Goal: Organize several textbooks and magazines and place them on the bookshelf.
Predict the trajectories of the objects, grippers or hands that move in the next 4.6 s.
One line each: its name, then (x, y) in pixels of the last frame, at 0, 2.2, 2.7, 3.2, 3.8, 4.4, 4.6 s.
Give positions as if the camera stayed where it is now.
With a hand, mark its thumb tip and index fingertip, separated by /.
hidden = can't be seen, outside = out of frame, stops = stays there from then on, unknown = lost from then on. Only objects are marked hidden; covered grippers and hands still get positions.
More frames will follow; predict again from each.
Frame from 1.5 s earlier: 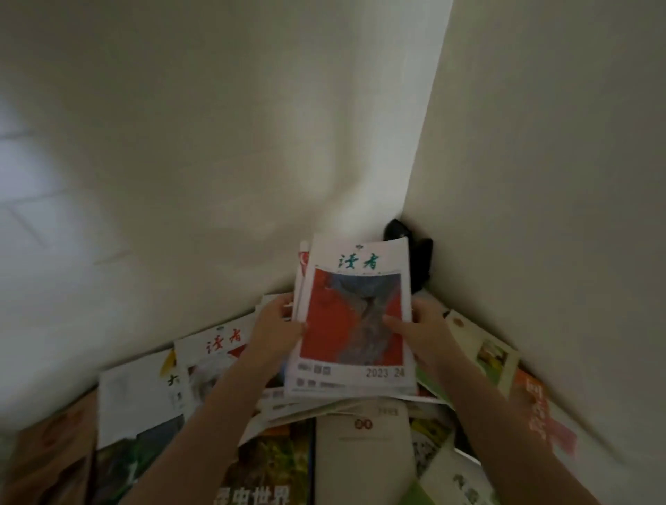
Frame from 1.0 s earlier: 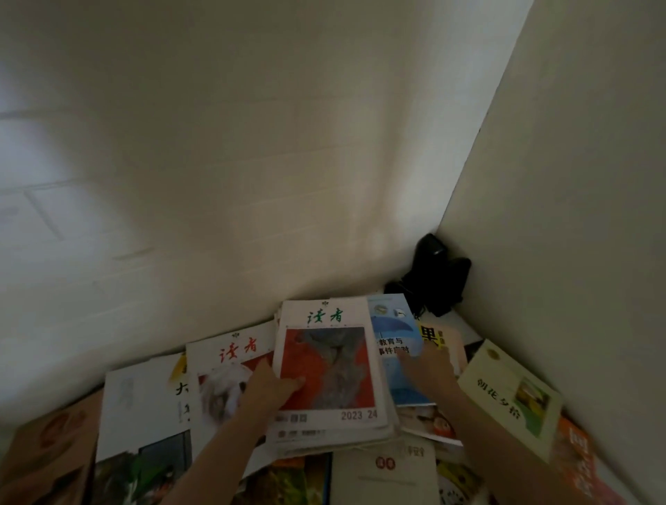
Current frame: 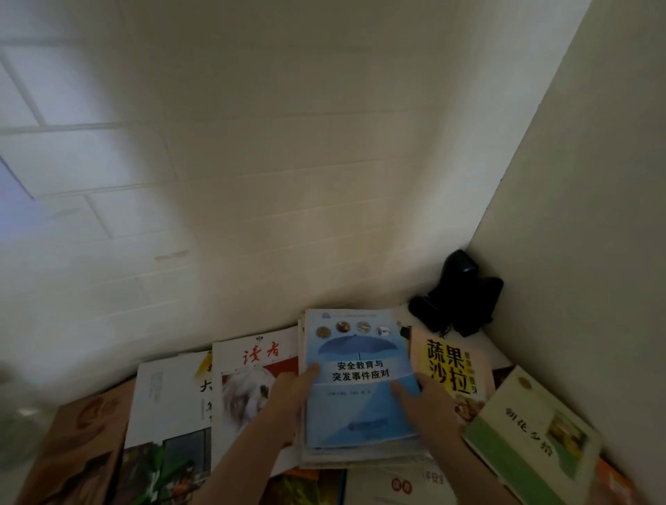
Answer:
stack of magazines with red and grey cover: (359, 454) hidden (353, 282) (124, 179) hidden hidden hidden
blue umbrella textbook: (357, 377) hidden (342, 365) (153, 332) hidden hidden hidden

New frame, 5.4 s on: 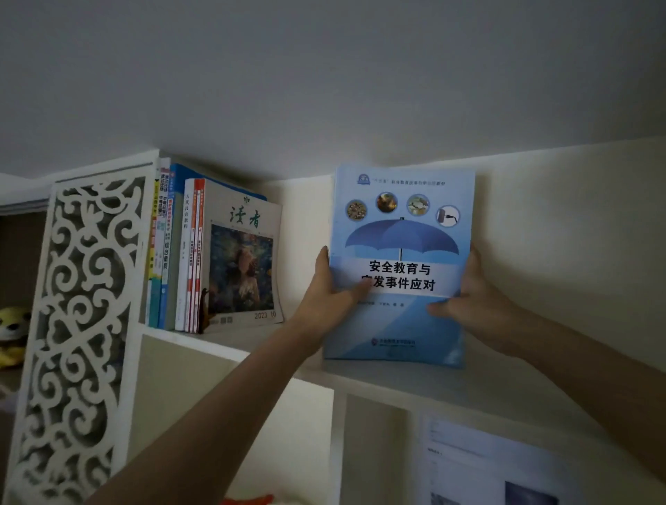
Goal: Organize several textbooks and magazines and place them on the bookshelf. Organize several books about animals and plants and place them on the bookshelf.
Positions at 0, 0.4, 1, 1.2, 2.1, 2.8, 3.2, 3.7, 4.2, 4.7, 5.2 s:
blue umbrella textbook: (400, 266) (362, 262) (257, 261) (257, 261) (257, 258) (258, 345) hidden hidden hidden hidden hidden
left hand: (371, 281)/(348, 252) (323, 290)/(305, 270) (221, 292)/(200, 258) (215, 310)/(195, 263) (211, 327)/(207, 259) outside outside outside outside outside outside
right hand: (427, 308)/(446, 246) (388, 316)/(398, 255) (275, 305)/(275, 261) (258, 283)/(282, 236) (210, 318)/(247, 245) outside outside unknown

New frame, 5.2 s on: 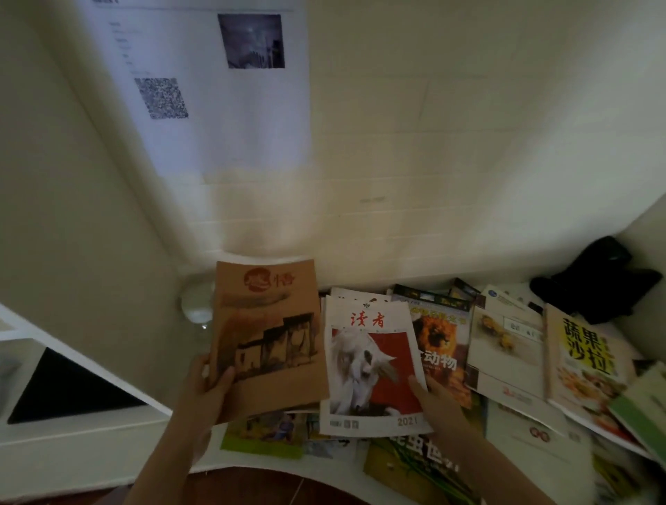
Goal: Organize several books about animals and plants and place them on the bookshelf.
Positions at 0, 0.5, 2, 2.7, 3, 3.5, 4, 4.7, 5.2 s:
brown book with houses on cover: (268, 338) (365, 365) (362, 355) (370, 358) (402, 302) (371, 278) (405, 287) (429, 277) (453, 171)
bird book with woodpecker cover: (304, 332) (304, 332) (304, 332) (287, 312) (370, 359) (392, 355) (417, 330) (432, 353) (517, 370)
left hand: (234, 362)/(230, 354) (337, 387)/(310, 362) (331, 341)/(321, 340) (249, 314)/(247, 303) (330, 357)/(315, 341) (358, 364)/(325, 346) (364, 342)/(357, 309) (376, 351)/(369, 322) (374, 325)/(365, 299)
right hand: (409, 374)/(401, 375) (397, 392)/(398, 376) (394, 376)/(393, 374) (398, 377)/(397, 375) (407, 341)/(391, 360) (409, 369)/(414, 349) (425, 350)/(443, 325) (443, 366)/(460, 339) (464, 328)/(471, 292)

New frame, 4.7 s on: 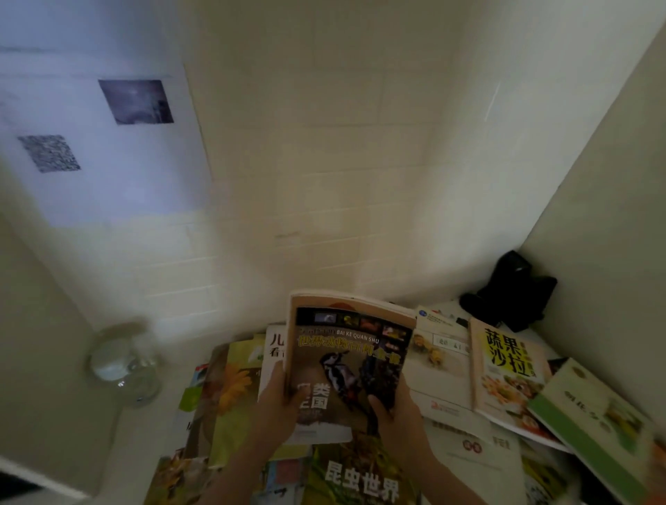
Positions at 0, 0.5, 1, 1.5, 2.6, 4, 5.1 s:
brown book with houses on cover: (352, 302) (327, 201) hidden hidden hidden hidden hidden
bird book with woodpecker cover: (343, 375) (326, 326) hidden hidden hidden hidden hidden
cream and green book: (593, 427) hidden hidden hidden hidden hidden (568, 405)
left hand: (305, 383)/(297, 354) (267, 351)/(257, 326) unknown
right hand: (370, 389)/(387, 360) (359, 343)/(364, 308) unknown

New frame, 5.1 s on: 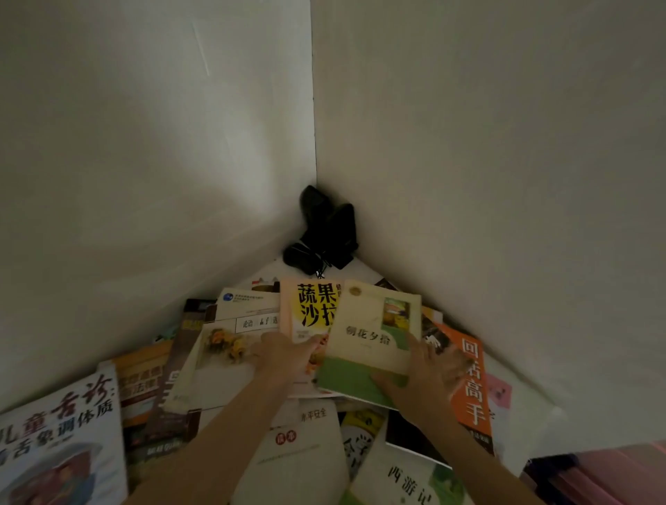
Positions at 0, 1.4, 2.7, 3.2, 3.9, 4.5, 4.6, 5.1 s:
cream and green book: (371, 342) (399, 371) (448, 410) (252, 346) (254, 344) (253, 330) (231, 323) hidden
yellow salad cookbook: (312, 328) (456, 340) (390, 333) (172, 300) (250, 282) (246, 253) hidden hidden
orange book with white lettering: (468, 380) (468, 380) (493, 300) (284, 247) (266, 268) hidden hidden hidden
dark-covered book: (421, 427) (430, 451) (390, 295) (171, 261) hidden hidden hidden hidden
left hand: (321, 333)/(292, 345) (381, 378)/(370, 374) (414, 396)/(389, 359) (214, 358)/(183, 309) (231, 366)/(205, 328) (225, 364)/(201, 335) (202, 365)/(171, 328) unknown
right hand: (372, 371)/(400, 333) (465, 441)/(452, 443) (467, 417)/(484, 391) (271, 357)/(284, 319) (256, 362)/(279, 317) (272, 360)/(288, 329) (256, 354)/(277, 317) unknown

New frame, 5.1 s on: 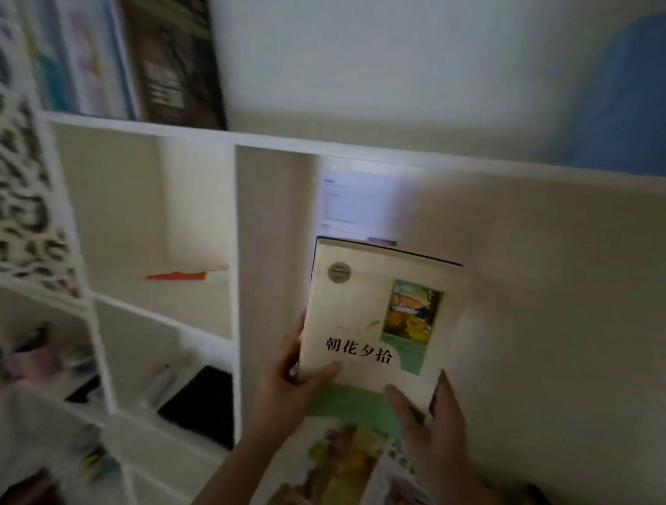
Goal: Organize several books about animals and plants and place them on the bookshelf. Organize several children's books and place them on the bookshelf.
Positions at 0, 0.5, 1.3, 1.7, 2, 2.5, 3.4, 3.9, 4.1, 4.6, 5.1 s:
cream and green book: (375, 333) (196, 16) (211, 52) (202, 61) (191, 53) (183, 51) hidden hidden hidden hidden hidden
yellow salad cookbook: hidden hidden (154, 17) (152, 39) (149, 35) (150, 37) hidden hidden hidden hidden hidden
orange book with white lettering: hidden hidden (138, 0) (131, 17) (126, 12) (128, 15) hidden hidden hidden hidden hidden
white children's health book: (398, 479) (398, 479) (398, 479) (398, 479) (398, 479) (398, 479) (398, 479) (398, 479) (409, 504) (435, 496) outside
left hand: (336, 369)/(311, 314) (140, 78)/outside (169, 92)/(151, 34) (168, 94)/(148, 54) (171, 115)/(158, 66) (167, 106)/(147, 39) (297, 388)/(302, 374) outside/(379, 463) (399, 500)/(370, 472) (418, 472)/(416, 459) outside
right hand: (385, 393)/(406, 356) (234, 112)/(261, 68) (232, 92)/(233, 72) (217, 111)/(226, 87) (169, 118)/(192, 70) (156, 112)/(180, 34) (342, 383)/(338, 384) outside outside outside outside

